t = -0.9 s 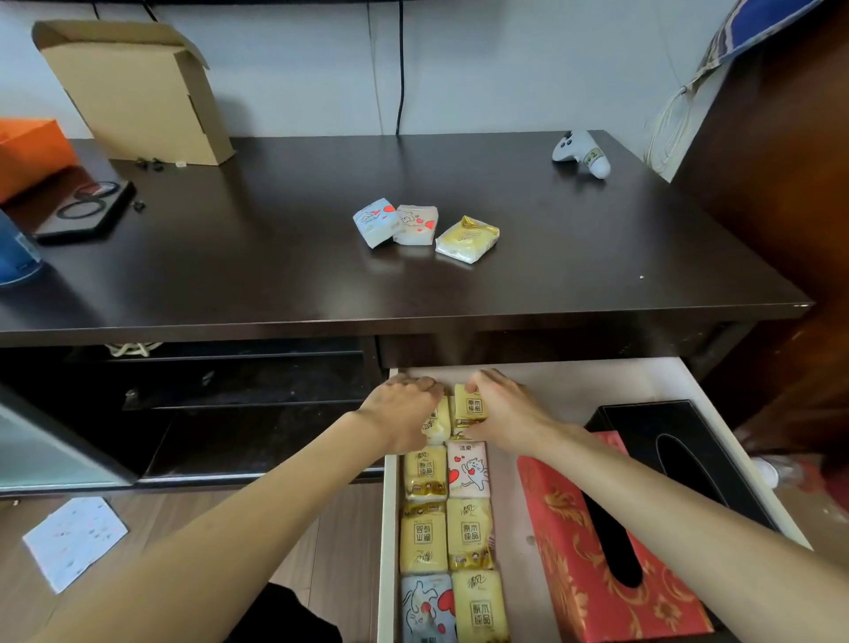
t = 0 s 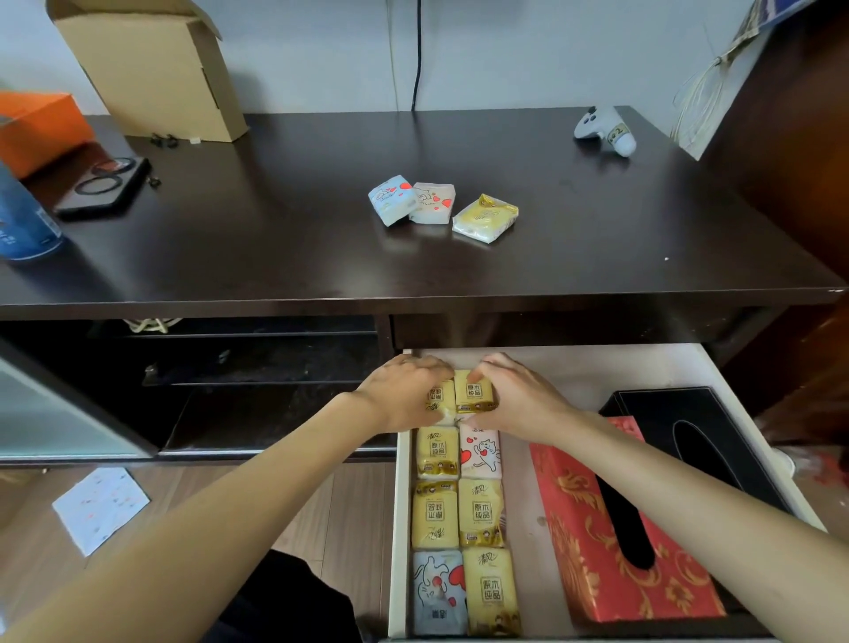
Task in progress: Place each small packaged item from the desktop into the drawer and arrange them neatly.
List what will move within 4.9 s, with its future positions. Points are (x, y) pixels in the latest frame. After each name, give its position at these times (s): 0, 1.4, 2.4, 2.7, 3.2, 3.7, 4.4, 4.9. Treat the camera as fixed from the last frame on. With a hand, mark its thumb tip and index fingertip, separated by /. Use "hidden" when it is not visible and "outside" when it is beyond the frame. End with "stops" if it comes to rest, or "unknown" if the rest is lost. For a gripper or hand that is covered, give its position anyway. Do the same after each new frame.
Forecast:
light blue cartoon tissue packet: (393, 199) (374, 213) (461, 451) (453, 455) (441, 462) (445, 454) (439, 447) (439, 447)
pale pink cartoon tissue packet: (432, 203) (427, 198) (508, 431) (494, 450) (478, 450) (479, 449) stops
left hand: (443, 411)/(454, 370) (395, 241)/(371, 186) (468, 483)/(463, 429) (457, 484)/(457, 421) (441, 487)/(451, 428) (437, 466)/(448, 442) (453, 393)/(457, 382) (428, 238)/(426, 235)
right hand: (464, 416)/(470, 379) (421, 216)/(431, 169) (497, 452)/(513, 431) (486, 470)/(494, 437) (478, 479)/(477, 443) (489, 473)/(484, 465) (523, 312)/(521, 320) (485, 226)/(503, 200)

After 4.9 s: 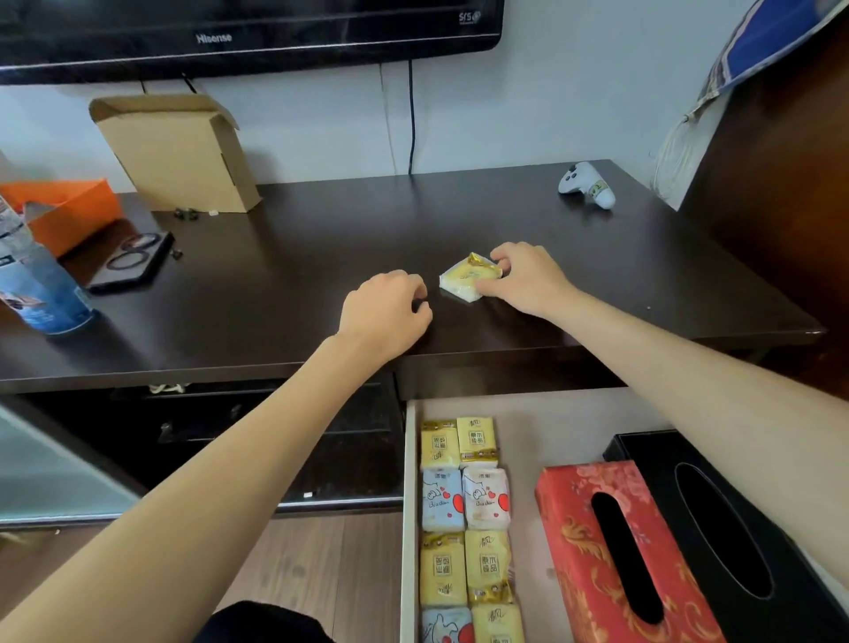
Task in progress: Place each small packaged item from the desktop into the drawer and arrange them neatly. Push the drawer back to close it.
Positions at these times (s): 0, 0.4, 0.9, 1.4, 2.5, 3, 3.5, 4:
yellow and white tissue packet: (470, 276) (487, 333) (459, 560) (443, 572) (453, 580) stops
cabinet drawer: (604, 537) (604, 537) (604, 537) (604, 537) (599, 530) (597, 522) (569, 456) (551, 408)
left hand: (424, 300)/(422, 296) (453, 335)/(442, 311) (421, 506)/(425, 498) (430, 553)/(413, 515) outside outside (497, 578)/(488, 536) (477, 457)/(461, 460)
right hand: (477, 284)/(493, 258) (495, 343)/(496, 320) (464, 559)/(456, 516) (451, 563)/(461, 518) outside outside (613, 584)/(637, 564) (592, 451)/(604, 443)

